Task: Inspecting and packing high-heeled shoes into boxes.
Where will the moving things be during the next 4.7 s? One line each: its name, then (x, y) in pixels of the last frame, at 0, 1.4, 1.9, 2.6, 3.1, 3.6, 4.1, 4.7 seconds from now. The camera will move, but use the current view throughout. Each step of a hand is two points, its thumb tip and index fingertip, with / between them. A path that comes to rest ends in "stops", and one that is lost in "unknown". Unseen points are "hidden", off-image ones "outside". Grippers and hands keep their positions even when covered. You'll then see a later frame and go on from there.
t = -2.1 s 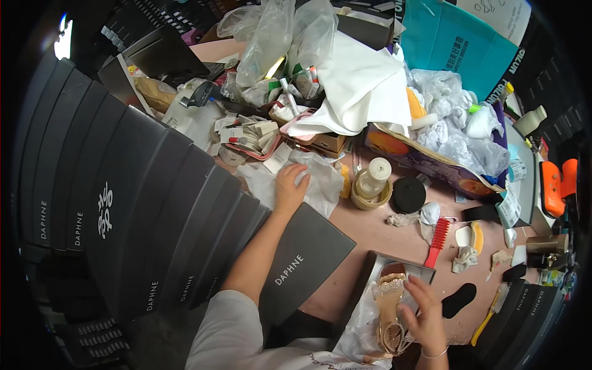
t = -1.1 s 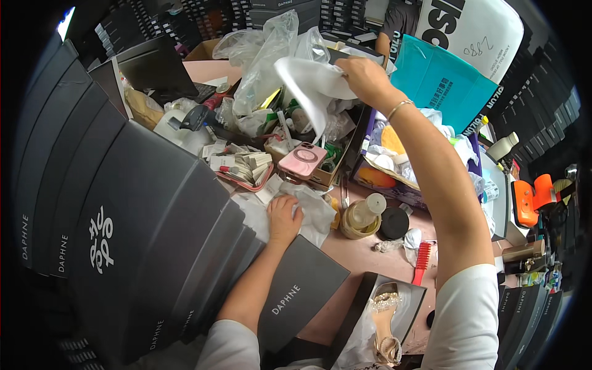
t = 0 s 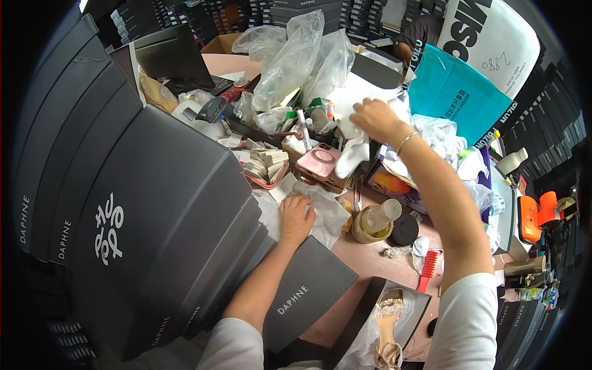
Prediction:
large white cloth sheet: (364, 96) (371, 113) stops
white sticker backing sheet: hidden (404, 273) outside outside outside outside outside outside
left hand: (312, 210)/(309, 202) (324, 222)/(322, 200) outside/(358, 354) outside/(339, 361) outside (315, 369)/(323, 367) outside outside
right hand: (360, 124)/(360, 124) (422, 252)/(416, 252) (406, 354)/(400, 353) outside outside outside/(363, 365) outside outside

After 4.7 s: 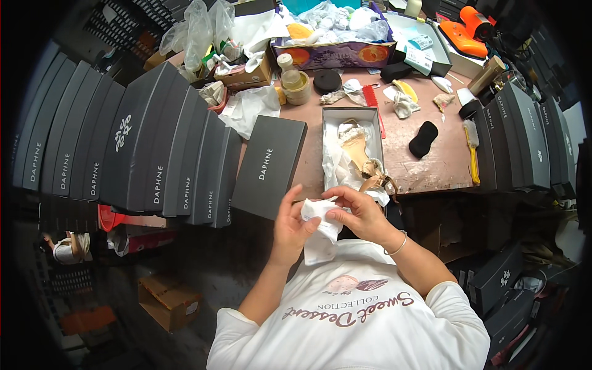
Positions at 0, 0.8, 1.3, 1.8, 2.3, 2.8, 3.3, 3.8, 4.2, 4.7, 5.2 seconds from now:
white sticker backing sheet: (320, 229) (311, 222) (246, 66) (247, 58) stops
gold high-heeled sandal with beaded straps: (359, 154) (359, 154) (359, 154) (349, 142) (351, 139) (375, 259) (363, 286) (359, 287) (358, 277) (356, 271) (361, 269)
small white sticker: hidden hidden hidden hidden hidden hidden hidden hidden (419, 272) (413, 270) (407, 267)
left hand: (316, 215)/(312, 199) (298, 197)/(300, 194) (227, 59)/(216, 61) (340, 160)/(345, 159) (318, 125)/(335, 129) (371, 221)/(375, 224) (382, 265)/(385, 252) (381, 274)/(386, 261) (379, 275)/(388, 261) (376, 265)/(383, 257) (383, 264)/(387, 262)
right hand: (326, 216)/(324, 199) (366, 160)/(365, 156) (393, 161)/(395, 143) (348, 171)/(350, 159) (326, 157)/(334, 146) (412, 269)/(440, 261) (411, 280)/(417, 273) (400, 277)/(405, 272) (415, 278)/(419, 275) (410, 277)/(412, 272) (409, 269)/(411, 266)

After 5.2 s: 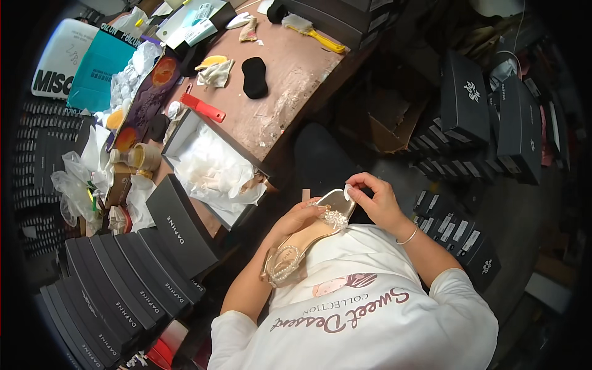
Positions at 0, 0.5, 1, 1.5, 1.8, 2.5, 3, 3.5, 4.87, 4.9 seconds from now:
gold high-heeled sandal with beaded straps: (308, 235) (311, 238) (313, 239) (315, 241) (313, 242) (215, 154) (201, 140) (221, 144) (220, 150) (220, 150)
dark gray DAPHNE shoebox lid: (181, 227) (181, 227) (181, 227) (181, 227) (181, 227) (181, 227) (181, 227) (181, 227) (194, 221) (194, 221)
white shoe-wrapping tissue paper: (215, 169) (215, 169) (215, 169) (215, 169) (215, 169) (215, 169) (240, 180) (251, 183) (223, 180) (223, 180)
small white sticker: (347, 191) (342, 195) (343, 193) (336, 187) (313, 164) (242, 99) (237, 107) (261, 127) hidden hidden
left hand: (324, 210)/(332, 202) (324, 215)/(332, 203) (326, 214)/(334, 205) (329, 216)/(336, 204) (323, 214)/(325, 196) (193, 230)/(203, 216) (219, 164)/(220, 166) (240, 197)/(241, 183) (199, 247)/(194, 256) (198, 247)/(194, 255)
right hand: (350, 191)/(350, 185) (347, 192)/(346, 192) (344, 189)/(345, 189) (341, 189)/(341, 176) (338, 191)/(335, 190) (249, 111)/(243, 123) (233, 126)/(229, 117) (255, 145)/(251, 135) (279, 222)/(268, 203) (280, 221)/(266, 202)

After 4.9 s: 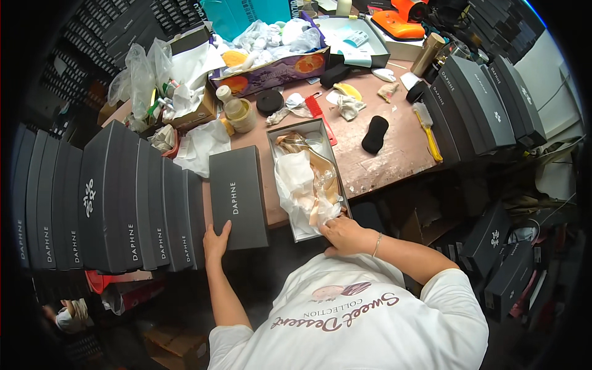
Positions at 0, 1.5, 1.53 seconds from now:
dark gray DAPHNE shoebox lid: (238, 197) (401, 167) (398, 167)
white shoe-wrapping tissue paper: (302, 190) (295, 179) (294, 179)
left hand: (230, 222)/(215, 223) (340, 214)/(335, 207) (341, 213)/(336, 206)
right hand: (325, 251)/(322, 230) (425, 185)/(405, 180) (424, 184)/(404, 180)

